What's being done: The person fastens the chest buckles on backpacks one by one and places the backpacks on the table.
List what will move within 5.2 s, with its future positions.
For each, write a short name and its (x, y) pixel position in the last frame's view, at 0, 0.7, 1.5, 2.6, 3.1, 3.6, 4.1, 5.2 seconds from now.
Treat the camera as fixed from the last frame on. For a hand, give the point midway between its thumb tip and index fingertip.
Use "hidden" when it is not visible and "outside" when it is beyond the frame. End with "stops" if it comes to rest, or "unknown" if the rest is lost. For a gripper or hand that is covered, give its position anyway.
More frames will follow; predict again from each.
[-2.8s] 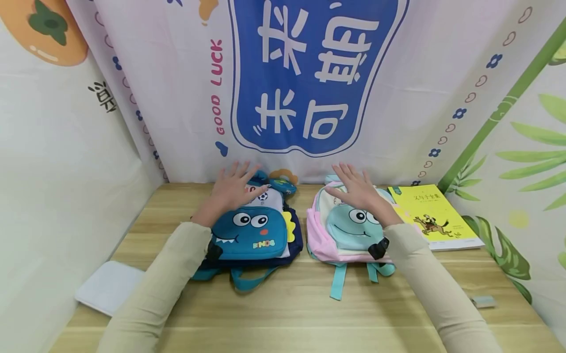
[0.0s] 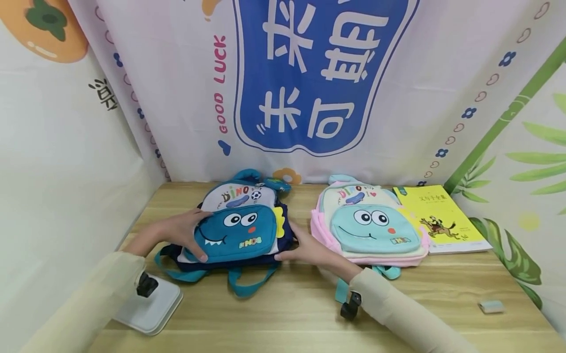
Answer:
dark blue dinosaur backpack: (241, 225) (252, 219) (262, 212) (265, 210) (268, 208) (262, 208) (258, 209) (253, 211)
left hand: (205, 232) (225, 234) (239, 228) (245, 226) (249, 224) (246, 227) (228, 213) (238, 175)
right hand: (268, 233) (278, 212) (274, 187) (267, 178) (263, 174) (252, 175) (247, 179) (242, 176)

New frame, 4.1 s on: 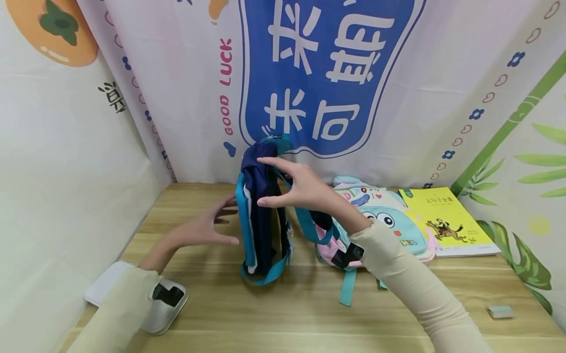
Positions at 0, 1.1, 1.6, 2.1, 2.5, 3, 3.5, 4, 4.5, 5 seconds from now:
dark blue dinosaur backpack: (263, 211) (258, 212) (251, 212) (247, 210) (246, 209) (243, 208) (239, 208) (232, 209) (224, 212) (224, 214)
left hand: (233, 214) (244, 177) (232, 177) (221, 176) (218, 176) (213, 175) (206, 176) (197, 178) (184, 184) (179, 189)
right hand: (252, 180) (248, 178) (253, 181) (276, 190) (278, 210) (277, 226) (266, 249) (260, 261) (258, 253) (259, 252)

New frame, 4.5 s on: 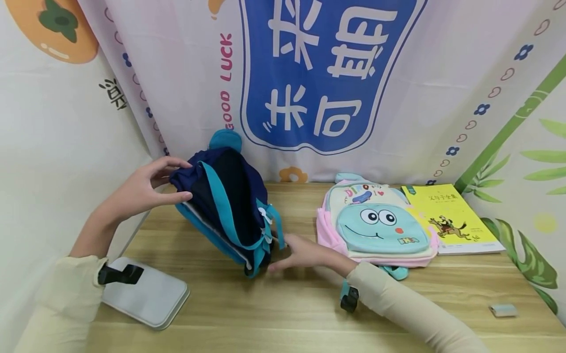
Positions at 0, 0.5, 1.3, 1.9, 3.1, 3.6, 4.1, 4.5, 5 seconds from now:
dark blue dinosaur backpack: (225, 209) (224, 211) (232, 213) (246, 219) (255, 222) (256, 223) stops
left hand: (184, 181) (179, 186) (182, 195) (192, 210) (196, 232) (198, 237) (201, 240) (200, 235) (227, 209)
right hand: (258, 250) (260, 249) (272, 244) (283, 244) (287, 246) stops

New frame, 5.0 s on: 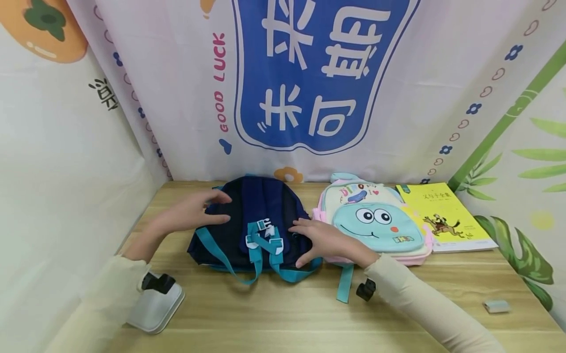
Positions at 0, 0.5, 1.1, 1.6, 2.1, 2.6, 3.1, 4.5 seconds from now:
left hand: (222, 210) (257, 211) (259, 226) (252, 229) (251, 229) (247, 225) (248, 220) (247, 219)

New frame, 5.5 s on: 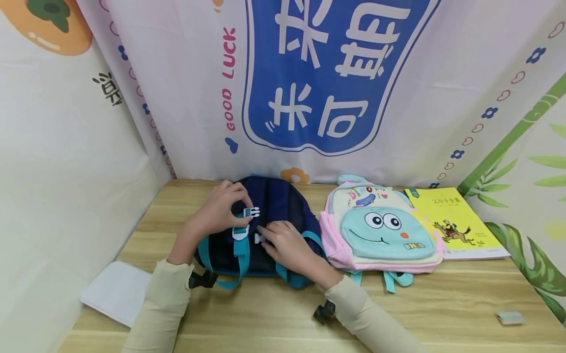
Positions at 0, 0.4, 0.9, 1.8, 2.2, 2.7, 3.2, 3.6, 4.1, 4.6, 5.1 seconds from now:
left hand: (243, 215) (243, 215) (242, 215) (245, 216) (249, 218) (251, 223) (254, 223) stops
right hand: (252, 236) (254, 239) (254, 241) (262, 232) (269, 227) (272, 225) stops

